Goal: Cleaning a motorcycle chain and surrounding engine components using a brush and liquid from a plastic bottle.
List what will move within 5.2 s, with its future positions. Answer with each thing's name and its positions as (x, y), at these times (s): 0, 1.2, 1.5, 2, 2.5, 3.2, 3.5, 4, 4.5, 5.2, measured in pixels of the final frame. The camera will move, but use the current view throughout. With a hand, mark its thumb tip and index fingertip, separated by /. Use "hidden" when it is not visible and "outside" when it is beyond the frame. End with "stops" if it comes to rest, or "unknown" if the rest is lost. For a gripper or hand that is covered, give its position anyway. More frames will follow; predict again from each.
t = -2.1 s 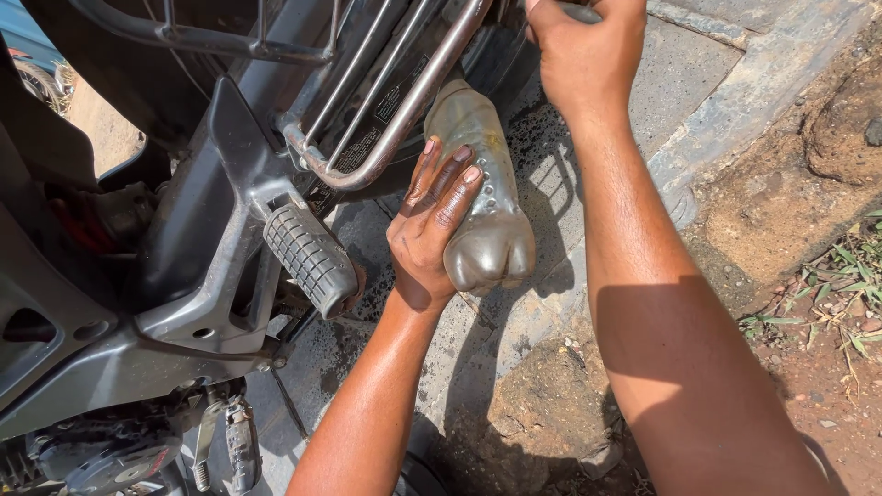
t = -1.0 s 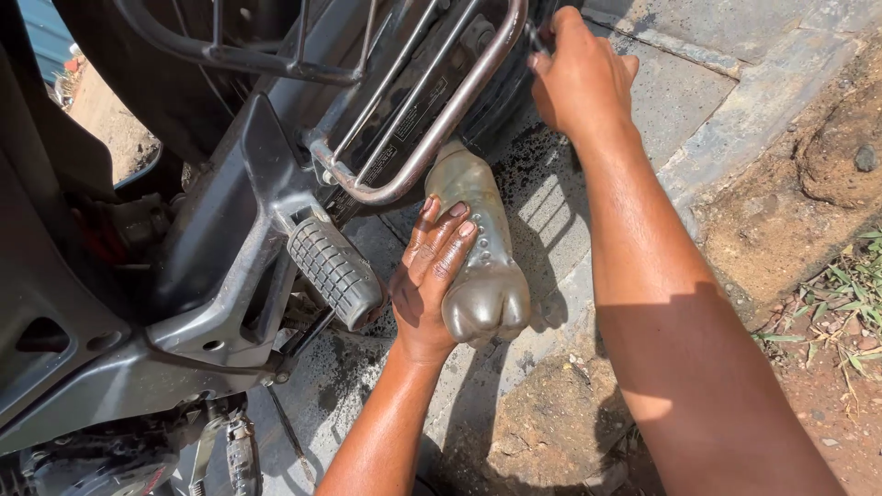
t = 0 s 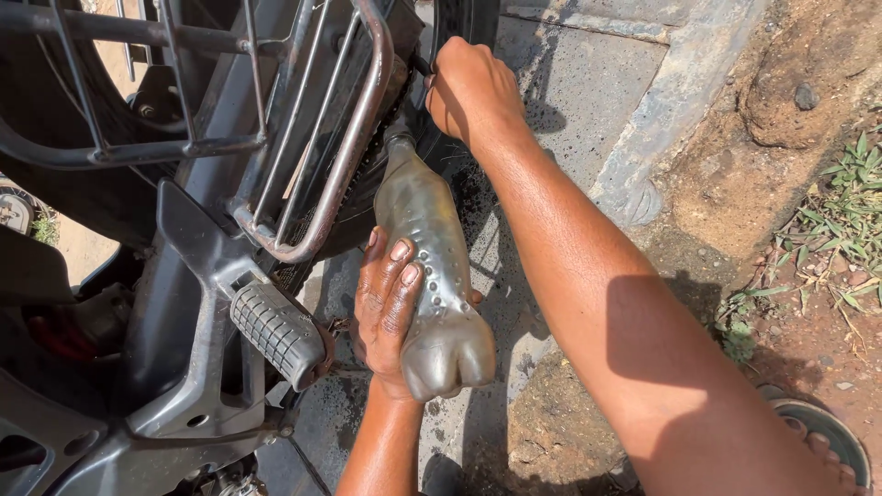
translucent plastic bottle: (430, 265) (443, 223) (445, 223) (440, 227) (442, 341) (357, 400) (350, 399) (275, 423) (245, 449) (322, 406)
black-handled paintbrush: (422, 66) (426, 69) (428, 66) (431, 72) (533, 226) (516, 269) (513, 272) (491, 231) (360, 248) (354, 257)
left hand: (479, 290)/(417, 265) (446, 247)/(451, 219) (443, 246)/(458, 219) (440, 259)/(454, 229) (469, 361)/(426, 322) (400, 434)/(329, 384) (387, 439)/(318, 381) (313, 465)/(239, 417) (273, 461)/(215, 439) (343, 412)/(323, 406)
right hand: (451, 79)/(444, 89) (457, 89)/(467, 88) (451, 92)/(459, 92) (448, 90)/(456, 99) (522, 179)/(499, 184) (494, 232)/(475, 240) (493, 236)/(474, 243) (497, 200)/(493, 205) (324, 250)/(328, 238) (309, 268)/(307, 263)

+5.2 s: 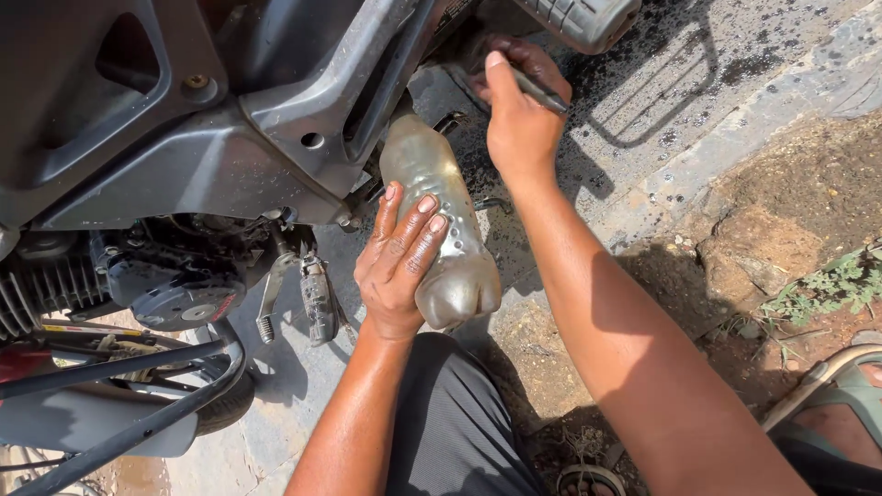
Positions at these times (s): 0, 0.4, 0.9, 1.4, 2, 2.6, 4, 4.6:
translucent plastic bottle: (434, 220) (431, 216) (418, 213) (393, 205) (240, 423) (124, 435) (139, 402) (129, 402)
black-handled paintbrush: (515, 79) (490, 83) (520, 61) (495, 66) (441, 308) (200, 321) (244, 309) (258, 313)
left hand: (447, 238)/(442, 216) (442, 237)/(438, 214) (451, 236)/(416, 206) (426, 235)/(389, 202) (287, 453)/(214, 435) (165, 433)/(96, 438) (173, 399)/(116, 395) (171, 401)/(113, 397)
right hand: (463, 70)/(458, 66) (461, 71)/(461, 81) (460, 62)/(459, 65) (466, 49)/(462, 49) (401, 276)/(398, 267) (176, 310)/(177, 301) (240, 314)/(234, 303) (259, 310)/(258, 302)

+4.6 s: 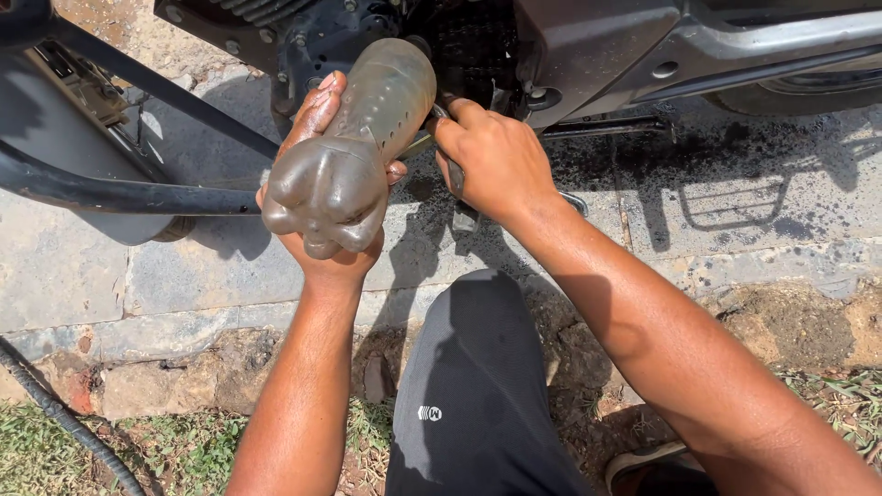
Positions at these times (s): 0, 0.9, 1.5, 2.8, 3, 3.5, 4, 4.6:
translucent plastic bottle: (361, 138) (507, 180) (621, 226) (428, 112) (437, 105) (448, 108) (446, 106) (527, 91)
black-handled paintbrush: (448, 149) (604, 248) hidden hidden hidden hidden hidden hidden
left hand: (416, 176)/(350, 114) (517, 219)/(519, 169) (623, 308)/(643, 252) (608, 299)/(590, 287) (600, 293)/(592, 283) (599, 296)/(587, 283) (595, 293)/(584, 281) (593, 291)/(582, 279)
right hand: (455, 148)/(460, 139) (598, 258)/(595, 241) (616, 193)/(603, 194) (428, 95)/(458, 50) (445, 89)/(469, 35) (456, 90)/(514, 61) (469, 77)/(478, 25) (473, 91)/(489, 48)

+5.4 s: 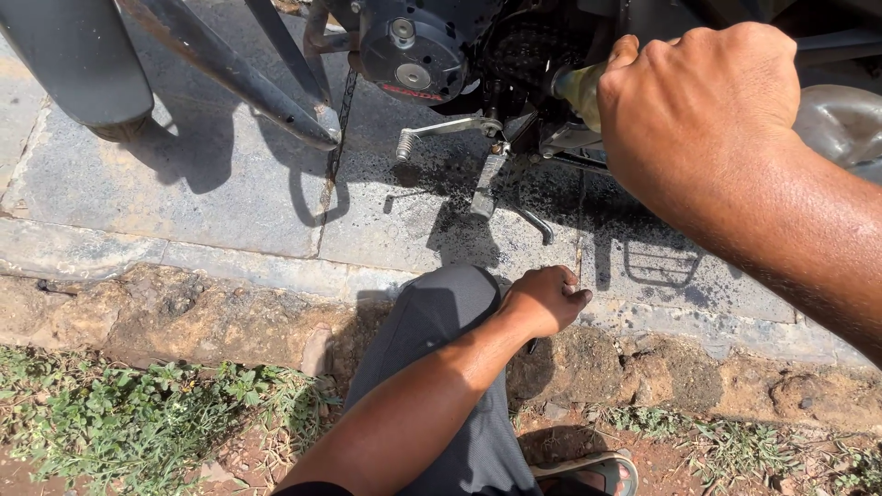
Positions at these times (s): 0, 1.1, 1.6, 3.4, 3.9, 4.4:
translucent plastic bottle: (703, 110) (745, 91) (747, 92) hidden hidden hidden
left hand: (586, 297)/(566, 292) (586, 298)/(565, 288) (584, 299)/(565, 288) (537, 381)/(511, 372) (528, 390)/(499, 379) (530, 388)/(501, 379)
right hand: (656, 91)/(648, 28) (704, 67)/(707, 4) (717, 75)/(734, 21) unknown

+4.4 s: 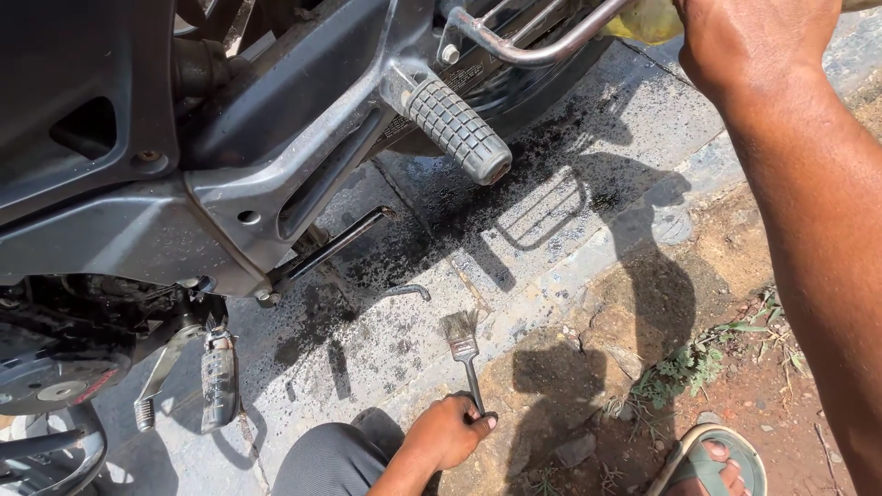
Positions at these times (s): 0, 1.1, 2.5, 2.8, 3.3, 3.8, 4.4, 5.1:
translucent plastic bottle: hidden (668, 10) (613, 68) (583, 80) (560, 96) (572, 235) (577, 263) (568, 285)
black-handled paintbrush: (469, 361) (468, 362) (466, 357) (466, 355) (462, 354) (461, 355) (463, 336) (451, 338)
left hand: (494, 422)/(471, 430) (495, 421)/(473, 431) (497, 422)/(475, 422) (497, 421)/(475, 422) (497, 423)/(477, 426) (477, 372)/(463, 391) (463, 364)/(453, 354) (452, 371)/(437, 352)

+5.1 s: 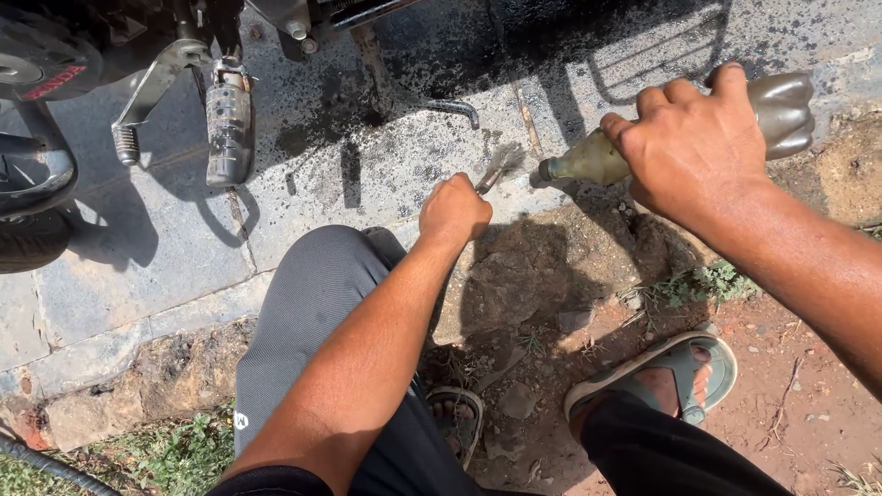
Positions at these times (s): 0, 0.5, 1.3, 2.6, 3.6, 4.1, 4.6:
translucent plastic bottle: (675, 141) (705, 139) (722, 141) (724, 161) (721, 181) (722, 177) (730, 163)
black-handled paintbrush: (488, 179) (516, 155) (522, 207) (528, 227) (562, 230) (558, 228) (523, 213)
left hand: (479, 212)/(466, 190) (518, 175)/(505, 127) (531, 144)/(540, 147) (546, 193)/(544, 167) (552, 202)/(527, 170) (547, 175)/(512, 189) (549, 169)/(541, 185)
right hand: (653, 161)/(627, 122) (668, 156)/(641, 114) (666, 138)/(650, 122) (666, 162)/(653, 140) (670, 183)/(662, 162) (669, 182)/(669, 164) (684, 174)/(679, 153)

